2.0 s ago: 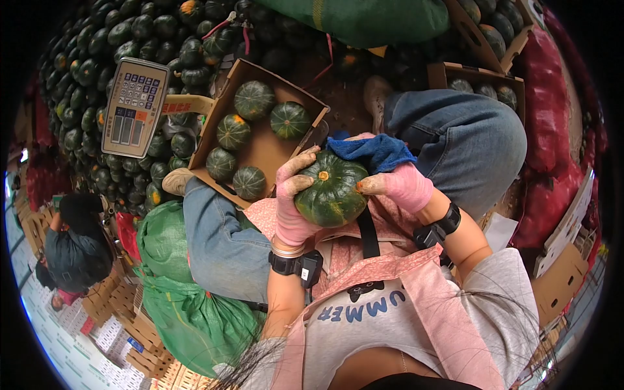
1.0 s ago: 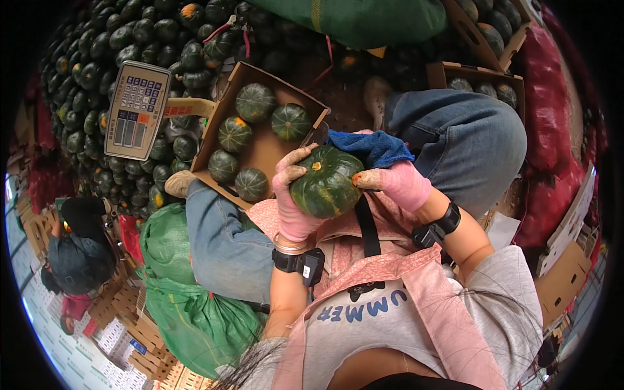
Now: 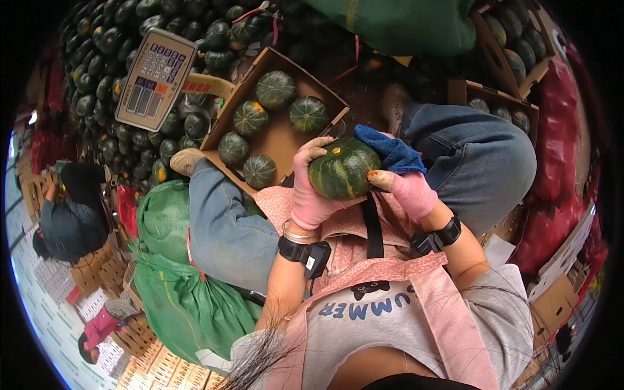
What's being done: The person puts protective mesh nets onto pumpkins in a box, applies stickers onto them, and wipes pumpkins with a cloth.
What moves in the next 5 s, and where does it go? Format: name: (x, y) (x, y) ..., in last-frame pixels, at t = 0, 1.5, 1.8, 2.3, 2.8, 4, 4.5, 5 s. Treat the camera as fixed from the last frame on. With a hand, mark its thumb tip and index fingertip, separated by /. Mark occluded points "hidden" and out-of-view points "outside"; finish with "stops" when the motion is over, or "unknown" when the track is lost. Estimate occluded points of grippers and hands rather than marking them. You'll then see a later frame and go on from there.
dark green striped pumpkin: (344, 170) (339, 165) (335, 156) (362, 171) (347, 166) (321, 185) (332, 188) (320, 185)
blue cloth: (392, 150) (388, 149) (398, 139) (381, 101) (392, 90) (340, 178) (343, 153) (288, 163)
left hand: (366, 192)/(323, 147) (362, 190)/(320, 142) (364, 184)/(318, 135) (375, 206)/(350, 142) (363, 198)/(334, 144) (347, 185)/(316, 151) (349, 221)/(313, 161) (275, 166)/(315, 137)
right hand: (372, 172)/(362, 132) (365, 165)/(358, 132) (378, 123)/(376, 116) (380, 63)/(386, 55) (395, 42)/(399, 46) (340, 139)/(337, 128) (356, 146)/(329, 144) (296, 188)/(290, 154)

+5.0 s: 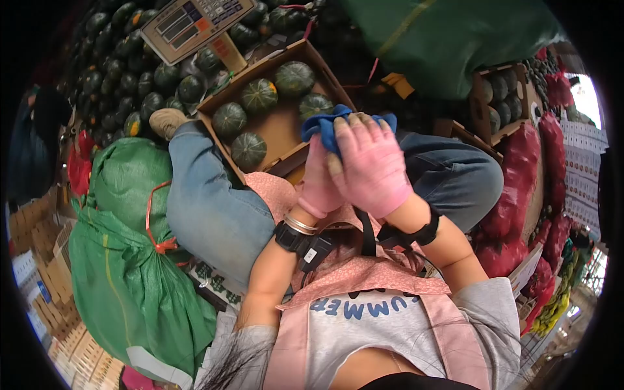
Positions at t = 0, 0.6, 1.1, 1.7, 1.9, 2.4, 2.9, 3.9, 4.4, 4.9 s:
dark green striped pumpkin: (359, 153) (353, 141) (339, 144) (324, 148) (335, 143) (346, 139) (347, 135) (329, 142) (325, 133) (325, 137)
blue cloth: (336, 125) (382, 102) (335, 126) (335, 126) (369, 151) (369, 126) (401, 109) (352, 119) (349, 113) (344, 109)
left hand: (311, 129)/(351, 118) (358, 154)/(342, 124) (320, 135)/(329, 116) (323, 137)/(323, 114) (283, 134)/(320, 104) (355, 162)/(322, 113) (294, 118)/(333, 108) (321, 127)/(316, 105) (317, 125)/(313, 100) (318, 134)/(309, 106)
right hand: (333, 152)/(343, 117) (398, 133)/(380, 97) (333, 158)/(344, 116) (335, 116)/(332, 108) (359, 124)/(344, 110) (388, 119)/(351, 97) (432, 109)/(403, 86) (348, 99)/(353, 112) (348, 105)/(353, 115) (348, 101)/(355, 109)

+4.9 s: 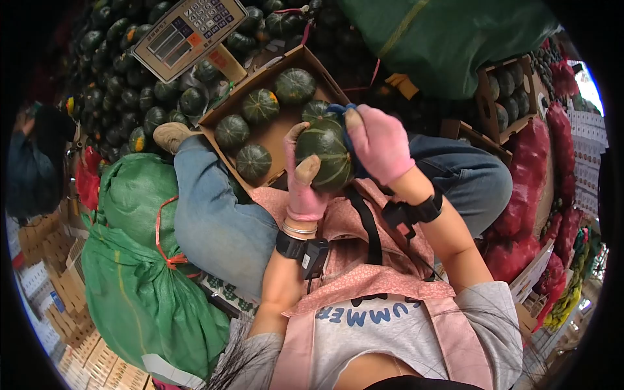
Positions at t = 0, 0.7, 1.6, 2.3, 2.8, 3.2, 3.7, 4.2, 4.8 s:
dark green striped pumpkin: (324, 155) (335, 167) (292, 135) (287, 139) stops
blue cloth: (343, 122) (352, 127) (334, 89) (301, 100) (272, 116) (306, 181) (290, 164) (326, 126) (326, 121)
green pumpkin with orange patch: (259, 106) (259, 106) (259, 106) (259, 107) (251, 124) (275, 171) (261, 171) (296, 141) (305, 139)
left hand: (316, 152)/(307, 121) (308, 157)/(324, 127) (286, 124)/(276, 121) (255, 128)/(248, 128) (238, 128)/(246, 111) (290, 187)/(256, 133) (255, 171)/(240, 127) (315, 156)/(286, 122) (324, 147)/(290, 117)
right hand: (347, 114)/(355, 120) (360, 137)/(361, 125) (326, 49)/(332, 43) (263, 123)/(245, 95) (272, 168)/(264, 118) (276, 103)/(259, 127) (257, 118)/(258, 106) (335, 122)/(295, 100) (298, 155)/(330, 120)

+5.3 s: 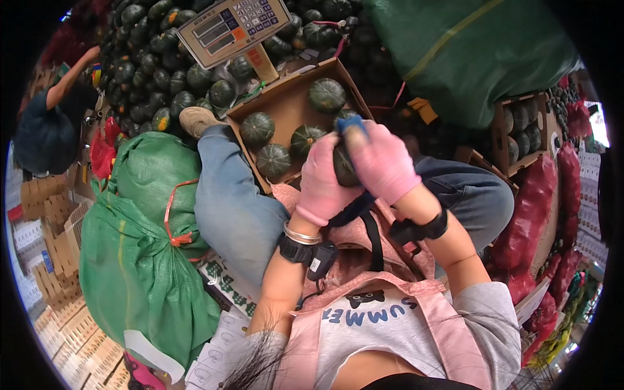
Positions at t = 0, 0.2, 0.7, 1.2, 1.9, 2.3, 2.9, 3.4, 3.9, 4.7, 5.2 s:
blue cloth: (351, 129) (358, 129) (377, 162) (335, 120) (333, 157) (328, 160) (501, 152) (513, 190) (507, 187) (507, 187) (515, 179)
green pumpkin with orange patch: (349, 161) (340, 163) (359, 167) (314, 96) (334, 122) (325, 116) (329, 83) (343, 64) (294, 104) stops
gray-green round pumpkin: (327, 96) (327, 96) (327, 96) (327, 96) (327, 96) (327, 96) (327, 96) (327, 96) (327, 96) (327, 95) (353, 103)
left hand: (363, 172)/(340, 136) (363, 173)/(335, 139) (375, 185)/(337, 131) (282, 84)/(294, 72) (326, 120)/(316, 88) (327, 128)/(306, 97) (320, 105)/(295, 88) (348, 75)/(329, 48) (296, 106)/(275, 98) (339, 94)/(322, 83) (300, 94)/(341, 82)
right hand: (347, 138)/(353, 128) (340, 151)/(351, 129) (380, 137)/(361, 130) (340, 73)/(321, 63) (343, 91)/(319, 92) (335, 104)/(326, 121) (559, 138)/(556, 116) (534, 166)/(537, 164) (422, 121)/(420, 106) (525, 183)/(534, 186) (525, 174)/(527, 177)

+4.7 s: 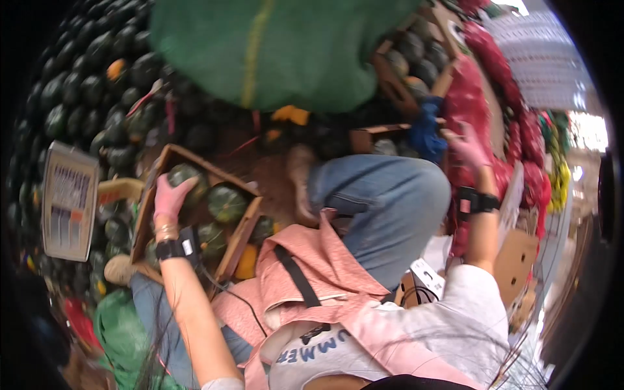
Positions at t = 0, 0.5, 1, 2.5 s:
blue cloth: (427, 130) (431, 130) (218, 356) (193, 293)
gray-green round pumpkin: (186, 181) (192, 241) hidden (216, 321)
left hand: (193, 178)/(175, 172) (151, 270)/(170, 216) (218, 318)/(176, 301) (198, 313)/(182, 284)
right hand: (446, 129)/(459, 120) (441, 119)/(445, 117) (241, 352)/(245, 352) (204, 276)/(193, 260)

